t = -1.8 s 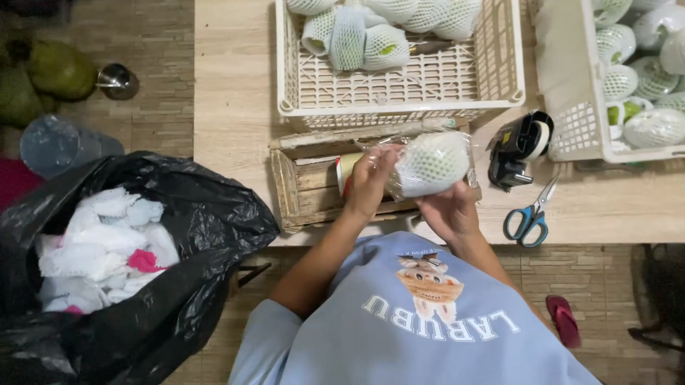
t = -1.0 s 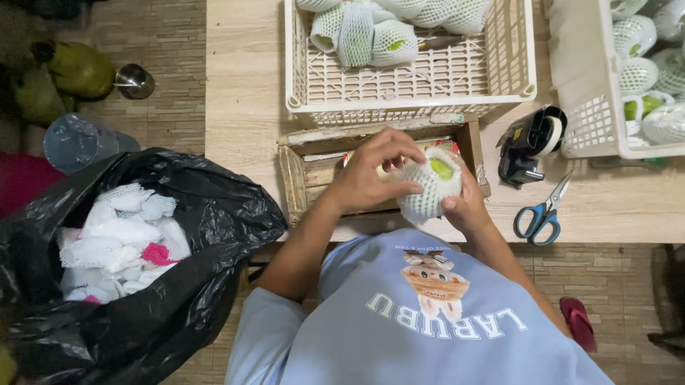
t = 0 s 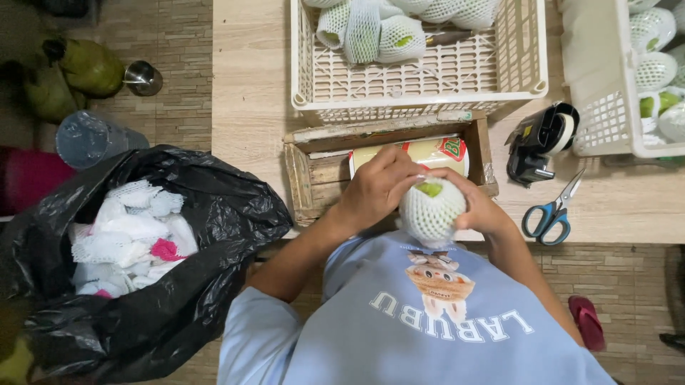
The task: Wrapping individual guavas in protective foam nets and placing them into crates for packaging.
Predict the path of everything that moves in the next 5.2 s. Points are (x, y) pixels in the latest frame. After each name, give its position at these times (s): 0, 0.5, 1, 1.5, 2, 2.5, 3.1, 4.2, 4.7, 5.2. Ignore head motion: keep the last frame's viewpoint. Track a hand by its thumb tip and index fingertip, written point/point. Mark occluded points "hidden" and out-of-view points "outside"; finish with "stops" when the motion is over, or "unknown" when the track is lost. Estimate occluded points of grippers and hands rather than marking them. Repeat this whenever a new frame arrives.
guava in white foam net and cling film: (432, 210) (425, 184) (435, 191) (445, 185) (436, 184) (428, 220) (425, 173) (608, 97) (585, 104) (605, 108)
left hand: (422, 176)/(425, 168) (393, 153)/(399, 152) (411, 166)/(418, 160) (418, 178)/(421, 168) (411, 164)/(413, 163) (405, 200)/(420, 194) (395, 161)/(399, 158) (600, 117)/(572, 90) (584, 122)/(551, 98) (603, 131)/(572, 99)
right hand: (453, 234)/(420, 176) (413, 216)/(443, 156) (417, 226)/(451, 145) (487, 151)/(424, 153) (467, 176)/(469, 124) (456, 186)/(448, 125) (452, 207)/(440, 134) (548, 161)/(544, 165) (552, 177)/(543, 184) (518, 190)/(515, 193)

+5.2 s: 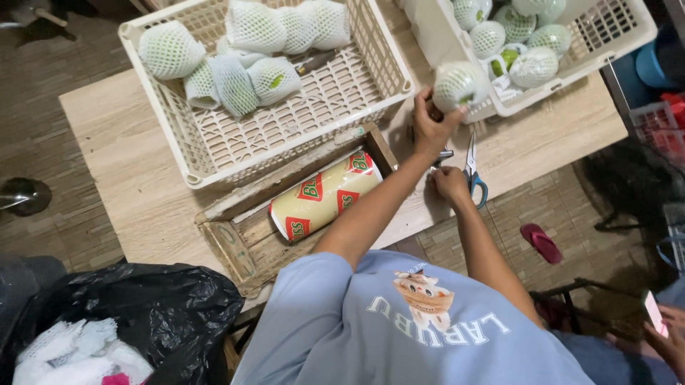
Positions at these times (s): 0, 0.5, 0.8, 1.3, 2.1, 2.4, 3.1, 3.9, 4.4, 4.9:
guava in white foam net and cling film: (460, 88) (421, 117) (402, 127) (388, 138) (383, 171) (389, 197) (373, 194) (366, 196) (363, 208) (345, 211)
left hand: (467, 108)/(434, 87) (422, 140)/(388, 91) (407, 159)/(367, 106) (394, 159)/(362, 117) (399, 204)/(383, 203) (378, 219)/(365, 195) (354, 219)/(358, 212) (335, 198)/(334, 194) (331, 204)/(336, 202) (300, 199)/(309, 195)
right hand: (432, 171)/(432, 174) (453, 151)/(452, 173) (415, 145)/(425, 167) (412, 149)/(410, 173) (466, 205)/(395, 120) (413, 208)/(401, 136) (390, 174)/(368, 144) (377, 186)/(364, 151) (374, 202)/(366, 161) (380, 193)/(338, 180)

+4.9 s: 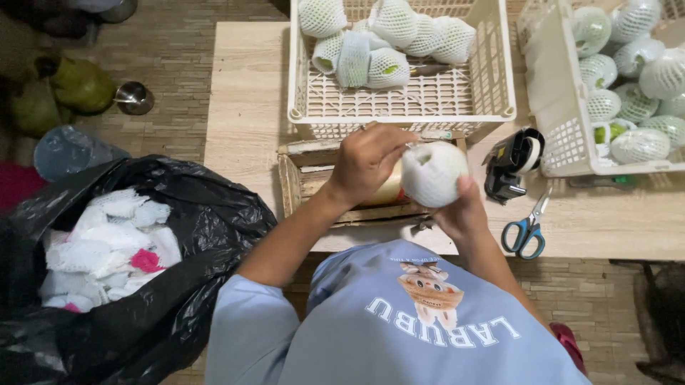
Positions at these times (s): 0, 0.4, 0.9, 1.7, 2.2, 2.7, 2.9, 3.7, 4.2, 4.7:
guava in white foam net and cling film: (435, 174) (432, 182) (421, 190) (411, 190) (413, 170) (439, 175) (486, 152) (534, 136) (547, 143) (529, 147)
left hand: (407, 143)/(418, 140) (418, 151)/(426, 143) (418, 164)/(430, 160) (403, 155)/(407, 153) (399, 178)/(416, 160) (428, 172)/(429, 161) (472, 142)/(474, 138) (528, 142)/(505, 138) (551, 147)/(527, 132) (534, 146)/(519, 117)
right hand: (470, 174)/(432, 154) (474, 167)/(411, 172) (460, 206)/(443, 156) (425, 192)/(413, 146) (403, 194)/(434, 151) (420, 204)/(475, 163) (500, 200)/(543, 159) (531, 188)/(522, 191) (507, 205)/(500, 209) (550, 167)/(544, 186)

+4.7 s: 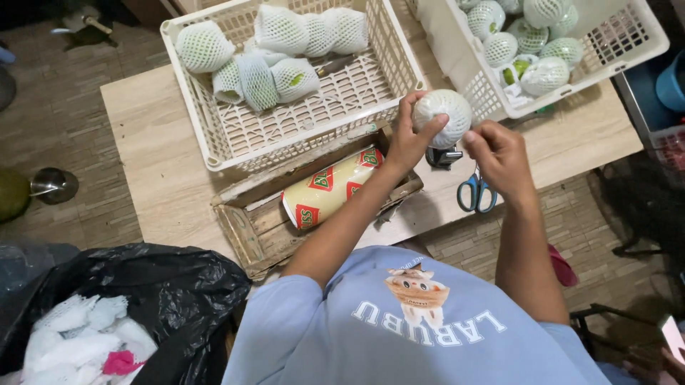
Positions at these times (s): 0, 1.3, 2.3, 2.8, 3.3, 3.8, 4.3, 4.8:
guava in white foam net and cling film: (442, 118) (428, 122) (548, 43) hidden hidden hidden hidden hidden
guava in white foam net: (204, 47) (204, 47) (204, 47) (204, 47) (218, 51) (251, 59) (323, 131) (359, 139)
left hand: (446, 117)/(425, 92) (418, 126)/(409, 102) (324, 114)/(335, 103) (251, 79)/(231, 67) (211, 51)/(197, 25) (265, 69)/(247, 45) (310, 136)/(323, 113) (356, 170)/(321, 123)
right hand: (466, 132)/(467, 151) (435, 131)/(463, 147) (567, 33)/(558, 47) (504, 45)/(505, 39) (511, 108)/(509, 100) (432, 100)/(436, 87) (367, 148)/(369, 123) (372, 146)/(387, 121)

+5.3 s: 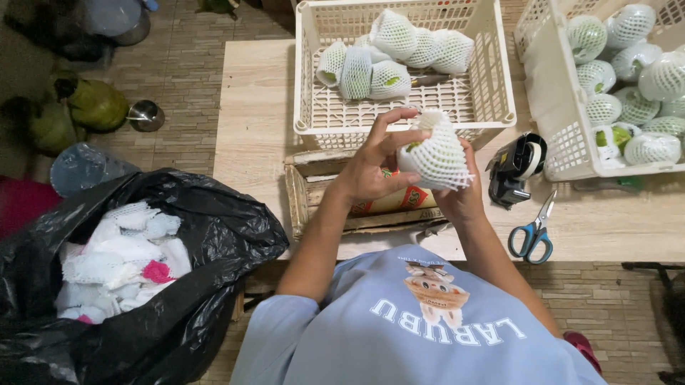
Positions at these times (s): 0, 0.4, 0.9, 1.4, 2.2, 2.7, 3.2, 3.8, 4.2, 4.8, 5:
guava in white foam net: (435, 153) (430, 150) (406, 148) (414, 156) (418, 158) (476, 154) (504, 172) (449, 184) (447, 169) (458, 159) (460, 159)
left hand: (422, 181)/(427, 135) (409, 179)/(400, 155) (382, 132)/(408, 128) (405, 154)/(415, 137) (404, 153)/(408, 142) (395, 178)/(395, 170) (432, 177)/(426, 176) (432, 166)/(431, 166) (405, 190)/(403, 185) (387, 191)/(383, 187) (372, 201)/(368, 199)
right hand: (457, 167)/(454, 139) (456, 156)/(443, 140) (418, 171)/(447, 134) (426, 182)/(442, 137) (424, 204)/(459, 136) (488, 162)/(487, 135) (525, 178)/(512, 157) (452, 208)/(443, 169) (449, 187)/(446, 153) (447, 170)/(453, 147) (449, 169)/(455, 146)

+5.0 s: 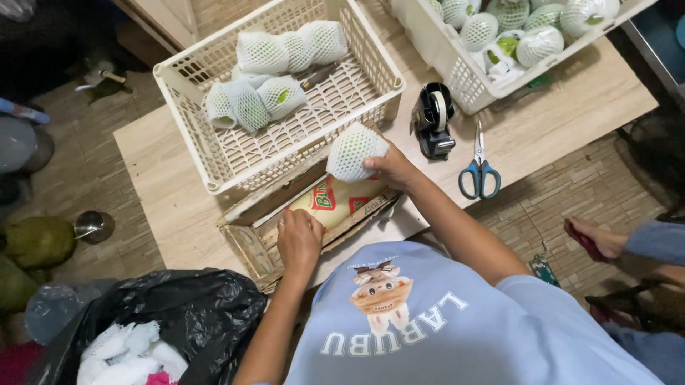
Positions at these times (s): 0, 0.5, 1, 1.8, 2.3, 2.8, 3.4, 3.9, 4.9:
guava in white foam net: (356, 153) (356, 152) (367, 149) (361, 158) (354, 170) (345, 180) (348, 182) (345, 184) (331, 194)
cling film roll with yellow and red label: (336, 201) (334, 201) (314, 202) (315, 201) (316, 207) (316, 207) (316, 207) (316, 207) (306, 199)
left hand: (312, 220)/(307, 221) (309, 221)/(302, 216) (271, 193)/(277, 196) (314, 155)/(319, 156) (308, 147)/(316, 150) (311, 149)/(315, 151) (318, 150)/(321, 152) (318, 151)/(322, 150) (301, 124)/(304, 121)
right hand: (354, 165)/(352, 139) (360, 157)/(352, 135) (380, 160)/(359, 118) (363, 178)/(371, 122) (371, 164)/(356, 150) (355, 190)/(339, 163) (353, 197)/(351, 163) (349, 196)/(357, 164) (332, 190)/(330, 188)

